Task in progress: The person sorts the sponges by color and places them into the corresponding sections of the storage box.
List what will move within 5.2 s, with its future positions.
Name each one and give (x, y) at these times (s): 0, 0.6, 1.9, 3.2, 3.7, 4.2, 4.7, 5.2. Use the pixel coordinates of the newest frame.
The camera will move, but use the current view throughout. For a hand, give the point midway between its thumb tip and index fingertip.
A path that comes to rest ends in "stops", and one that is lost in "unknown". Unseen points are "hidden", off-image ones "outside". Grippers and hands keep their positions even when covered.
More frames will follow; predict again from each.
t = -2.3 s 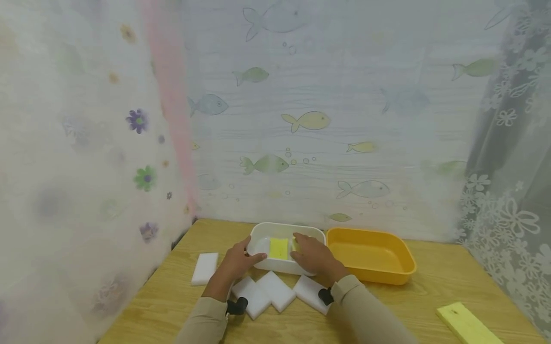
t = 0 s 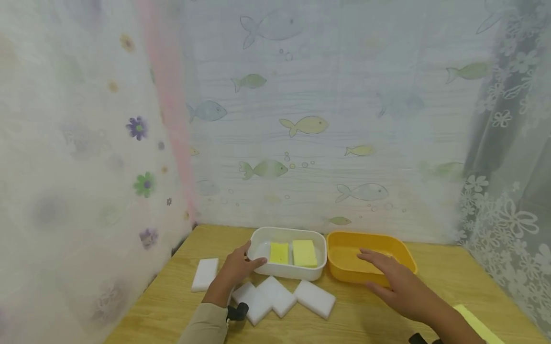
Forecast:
yellow sponge with a dark spot: (478, 325) hidden hidden hidden (419, 315) (418, 314) (412, 310) (401, 308)
right hand: (355, 269) (414, 287) unknown

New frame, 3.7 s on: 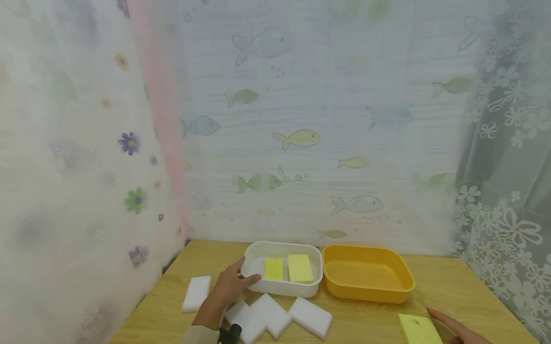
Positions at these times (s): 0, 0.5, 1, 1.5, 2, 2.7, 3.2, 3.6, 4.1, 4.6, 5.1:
yellow sponge with a dark spot: (419, 331) (418, 329) (412, 326) (401, 324) (387, 318) (360, 295) (339, 277) (327, 269) (314, 261) (301, 259) (289, 257)
right hand: (434, 325) (428, 324) (423, 325) (407, 324) (393, 310) (365, 292) (343, 277) (330, 269) (317, 262) (305, 259) (292, 257)

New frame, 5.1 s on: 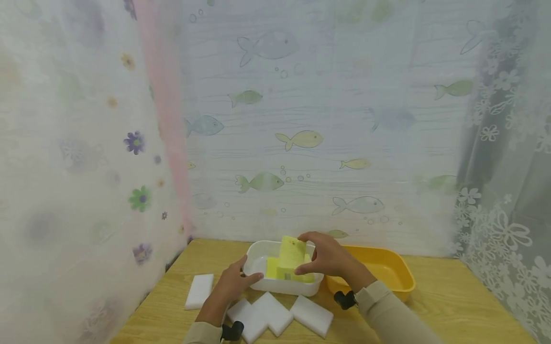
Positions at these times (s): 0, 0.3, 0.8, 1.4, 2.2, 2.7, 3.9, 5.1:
yellow sponge with a dark spot: (291, 256) (285, 256) (280, 256) (275, 257) (275, 258) (277, 260) (277, 264) (276, 266)
right hand: (294, 256) (288, 256) (283, 256) (278, 257) (277, 259) (277, 261) (283, 267) (357, 254)

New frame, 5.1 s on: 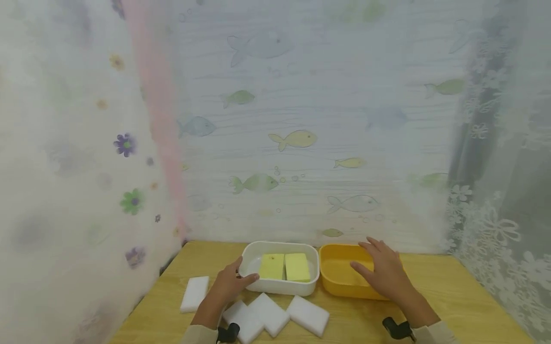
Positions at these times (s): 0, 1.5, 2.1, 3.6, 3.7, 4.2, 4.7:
left hand: (247, 264) (246, 264) (221, 262) (188, 292) stops
right hand: (351, 253) (380, 265) (380, 266) unknown

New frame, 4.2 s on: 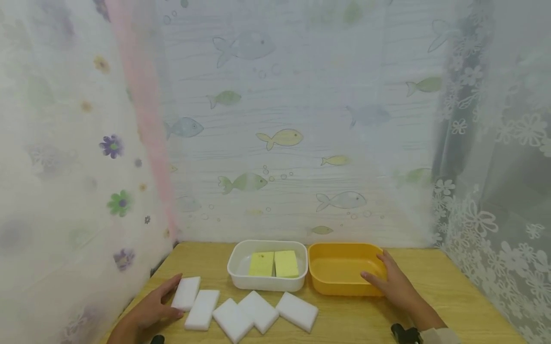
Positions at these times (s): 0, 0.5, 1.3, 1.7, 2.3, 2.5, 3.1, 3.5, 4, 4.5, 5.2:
white sponge: (186, 293) (186, 293) (185, 286) (182, 282) (211, 256) (218, 253) (244, 249) (267, 248) (294, 250) (312, 253) (325, 259)
left hand: (181, 293) (182, 294) (179, 288) (175, 281) (207, 256) (213, 253) (238, 249) (261, 248) (288, 251) (306, 253) (317, 259)

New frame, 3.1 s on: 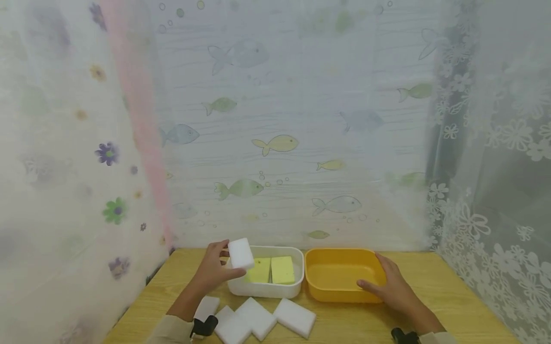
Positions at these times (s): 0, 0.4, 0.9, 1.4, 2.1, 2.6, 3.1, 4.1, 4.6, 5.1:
white sponge: (240, 254) (263, 254) (290, 255) (308, 258) (321, 264) (326, 267) (324, 268) (324, 277) stops
left hand: (235, 255) (258, 253) (285, 256) (303, 258) (314, 264) (319, 268) (318, 267) (309, 263) (299, 263) (292, 282)

